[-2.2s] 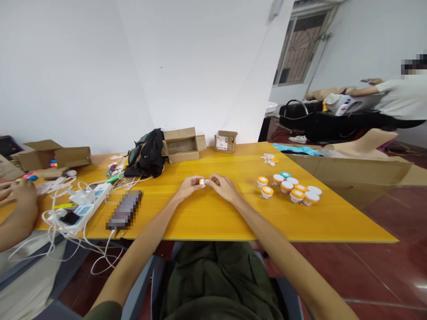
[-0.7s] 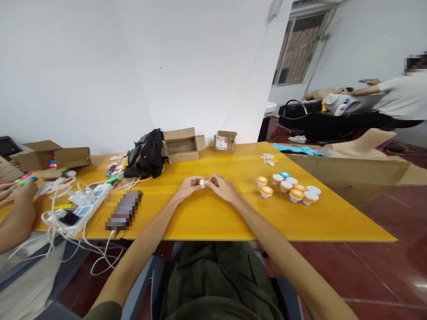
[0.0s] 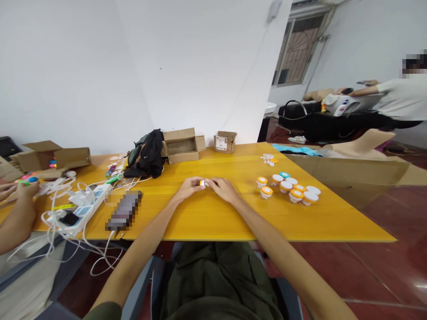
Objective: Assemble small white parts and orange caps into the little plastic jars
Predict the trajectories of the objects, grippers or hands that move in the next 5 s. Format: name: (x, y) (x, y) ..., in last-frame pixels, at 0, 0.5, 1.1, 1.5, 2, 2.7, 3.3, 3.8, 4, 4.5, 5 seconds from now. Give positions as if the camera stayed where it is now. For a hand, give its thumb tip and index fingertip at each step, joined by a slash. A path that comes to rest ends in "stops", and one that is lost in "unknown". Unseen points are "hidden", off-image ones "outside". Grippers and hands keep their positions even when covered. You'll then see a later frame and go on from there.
left hand: (207, 189)/(206, 181) (207, 187)/(206, 180) (207, 187)/(206, 181) (206, 186)/(206, 180) (207, 187)/(206, 181) (206, 182)/(204, 183) (205, 180)/(203, 184) (207, 185)/(203, 183) (205, 180)/(203, 183) (207, 186)/(203, 183) (208, 185)/(204, 183)

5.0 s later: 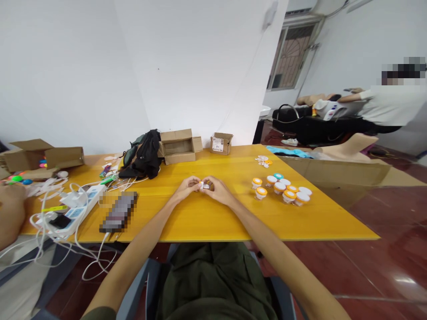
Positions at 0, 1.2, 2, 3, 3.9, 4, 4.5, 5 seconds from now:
small jar with orange-rimmed cap: (204, 186) (251, 188) hidden hidden (236, 179) (233, 178) (226, 175) (227, 171)
bunch of small capped jars: (283, 188) (283, 188) (278, 187) (259, 178) (246, 172) (243, 170) (236, 167) (237, 166)
left hand: (204, 186)/(201, 184) (265, 208)/(252, 174) (290, 211)/(266, 176) (270, 199)/(250, 170) (265, 182)/(264, 183) (260, 180)/(259, 182) (249, 175)/(256, 174) (241, 190)/(248, 186)
right hand: (201, 190)/(200, 185) (296, 179)/(291, 175) (277, 172)/(272, 171) (269, 159)/(263, 163) (252, 158)/(254, 156) (250, 159)/(253, 157) (251, 162)/(256, 161) (254, 172)/(256, 173)

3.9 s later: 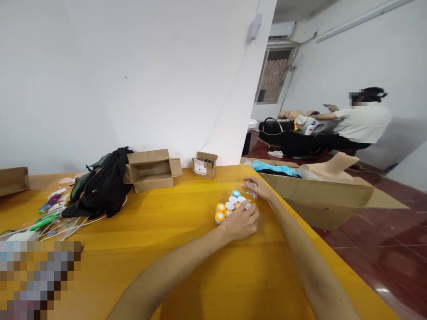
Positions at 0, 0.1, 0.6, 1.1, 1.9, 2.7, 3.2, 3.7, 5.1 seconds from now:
small jar with orange-rimmed cap: (220, 218) (216, 214) (209, 208) stops
bunch of small capped jars: (232, 206) (228, 203) (221, 198) stops
clear little plastic jar: hidden hidden hidden hidden hidden hidden hidden (164, 221) (156, 224)
left hand: (254, 221)/(253, 219) (248, 217)/(248, 217) (236, 209)/(244, 206) (226, 233)/(234, 226) (167, 214)/(172, 213) (182, 268)/(187, 237) (175, 239)/(182, 233) (169, 215)/(173, 221) (161, 230)/(160, 222)
right hand: (239, 185)/(242, 181) (237, 187)/(240, 183) (238, 190)/(243, 190) (241, 206)/(243, 207) (168, 235)/(167, 236) (245, 197)/(240, 190) (241, 206)/(234, 200) (201, 249)/(185, 237) (162, 279)/(160, 265)

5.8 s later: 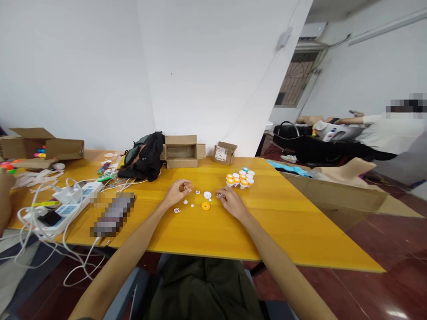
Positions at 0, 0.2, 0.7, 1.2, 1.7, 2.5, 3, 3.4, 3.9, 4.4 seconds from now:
left hand: (190, 191)/(191, 187) (187, 188)/(188, 183) (187, 192)/(191, 185) (191, 203)/(188, 202) (193, 199)/(190, 200) (203, 201)/(203, 206) (203, 201)/(203, 206) (203, 202)/(203, 206) (202, 205)/(202, 206) (198, 192)/(198, 197)
right hand: (217, 195)/(213, 195) (213, 196)/(210, 195) (202, 210)/(203, 207) (204, 206)/(204, 207) (206, 200)/(203, 203) (204, 205)/(204, 208) (205, 203)/(205, 205) (208, 201)/(208, 203) (214, 200)/(213, 204) (204, 207)/(202, 201)

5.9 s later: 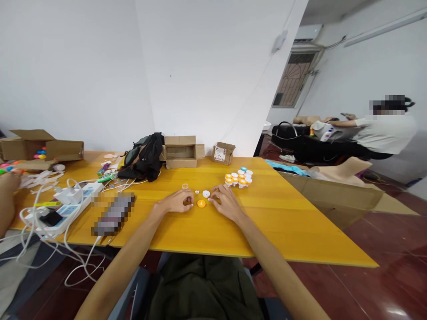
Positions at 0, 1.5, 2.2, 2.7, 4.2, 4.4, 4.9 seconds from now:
left hand: (191, 206)/(191, 206) (200, 206)/(202, 205) (199, 206)/(201, 204) (200, 207)/(202, 204) (201, 207)/(202, 205) (201, 207)/(201, 205) (193, 204)/(197, 202)
right hand: (210, 199)/(210, 200) (211, 196)/(209, 199) (209, 200)/(207, 203) (206, 199)/(205, 202) (204, 204)/(202, 207) (204, 204)/(202, 206) (207, 198)/(203, 200)

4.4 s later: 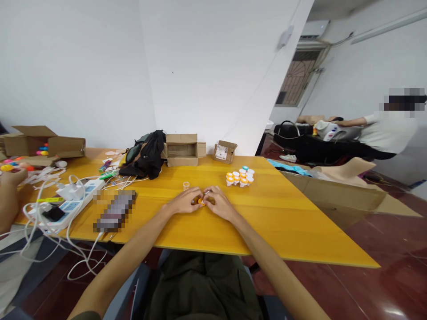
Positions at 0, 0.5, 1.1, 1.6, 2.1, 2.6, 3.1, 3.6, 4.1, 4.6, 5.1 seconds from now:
left hand: (202, 205)/(202, 203) (194, 202)/(198, 200) (192, 200)/(193, 203) (193, 200)/(195, 203) (195, 200)/(196, 203) (195, 196)/(196, 200) (200, 197)/(200, 201) (201, 200)/(201, 204) (200, 200)/(202, 203) (199, 200)/(200, 203) (198, 203)/(200, 203)

